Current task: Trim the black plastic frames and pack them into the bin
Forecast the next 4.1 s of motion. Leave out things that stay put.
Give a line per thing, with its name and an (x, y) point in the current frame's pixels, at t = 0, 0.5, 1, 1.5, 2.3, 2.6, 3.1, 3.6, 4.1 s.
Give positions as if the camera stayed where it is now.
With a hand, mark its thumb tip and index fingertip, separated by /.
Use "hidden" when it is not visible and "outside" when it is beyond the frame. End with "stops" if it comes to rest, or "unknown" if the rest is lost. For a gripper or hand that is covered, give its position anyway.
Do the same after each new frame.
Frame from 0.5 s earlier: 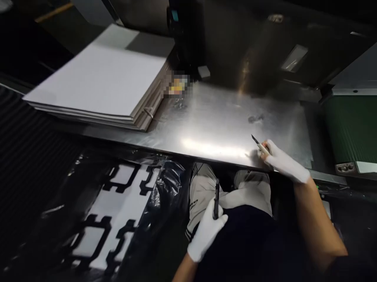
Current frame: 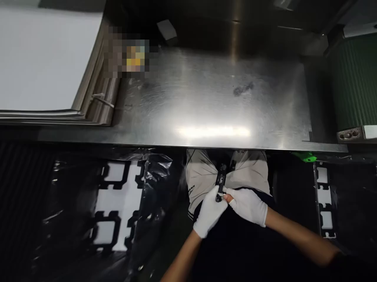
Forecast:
small metal trimming knife: (227, 195) (227, 193) (240, 190) (230, 198) (230, 194) (227, 198) (228, 198) (238, 194) (224, 196)
black plastic frame: (221, 183) (221, 183) (215, 185) (211, 189) (209, 189) (218, 187) (222, 189) (214, 190) (211, 190)
left hand: (227, 197)/(226, 197) (228, 195)/(225, 199) (227, 199)/(223, 197) (227, 199)/(219, 198) (226, 194)/(218, 202) (226, 205)/(222, 202) (228, 207)/(227, 204) (221, 205)/(220, 200) (222, 206)/(218, 206)
right hand: (225, 195)/(226, 198) (225, 192)/(228, 201) (239, 193)/(247, 202) (231, 198)/(237, 204) (232, 194)/(236, 201) (227, 197)/(234, 204) (228, 197)/(233, 202) (234, 194)/(227, 197) (230, 195)/(211, 192)

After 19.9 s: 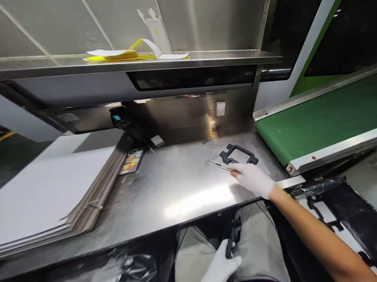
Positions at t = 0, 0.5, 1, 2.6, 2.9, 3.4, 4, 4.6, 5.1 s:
small metal trimming knife: (223, 167) (234, 207) (240, 267) (235, 272) (263, 254) (239, 272) (237, 265) (257, 241) (251, 275)
black plastic frame: (234, 237) (222, 246) (235, 246) (229, 252) (229, 250) (229, 245) (228, 244) (229, 249) (218, 267)
left hand: (238, 262)/(235, 249) (228, 278)/(227, 255) (242, 273)/(239, 265) (239, 274)/(238, 272) (234, 280)/(236, 264) (236, 278)/(236, 266) (238, 268)/(235, 270) (212, 259)/(210, 278) outside
right hand: (237, 172)/(237, 176) (227, 217)/(226, 219) (237, 266)/(238, 276) (236, 269)/(235, 281) (253, 255)/(257, 260) (236, 269)/(239, 280) (238, 260)/(242, 278) (243, 240)/(241, 238) (248, 269)/outside

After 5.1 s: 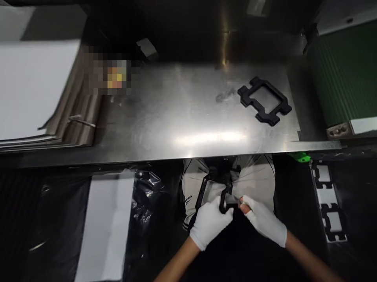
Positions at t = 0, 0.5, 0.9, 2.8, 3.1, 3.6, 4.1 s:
small metal trimming knife: (240, 201) (235, 217) (234, 214) (234, 196) (252, 186) (248, 139) (228, 117)
black plastic frame: (214, 193) (213, 201) (212, 202) hidden (213, 193) (207, 200) (162, 160)
right hand: (242, 202)/(244, 210) (235, 217)/(239, 223) (235, 214)/(238, 221) (229, 197)/(232, 202) (242, 184)/(242, 188) (245, 149)/(242, 141) (232, 123)/(232, 115)

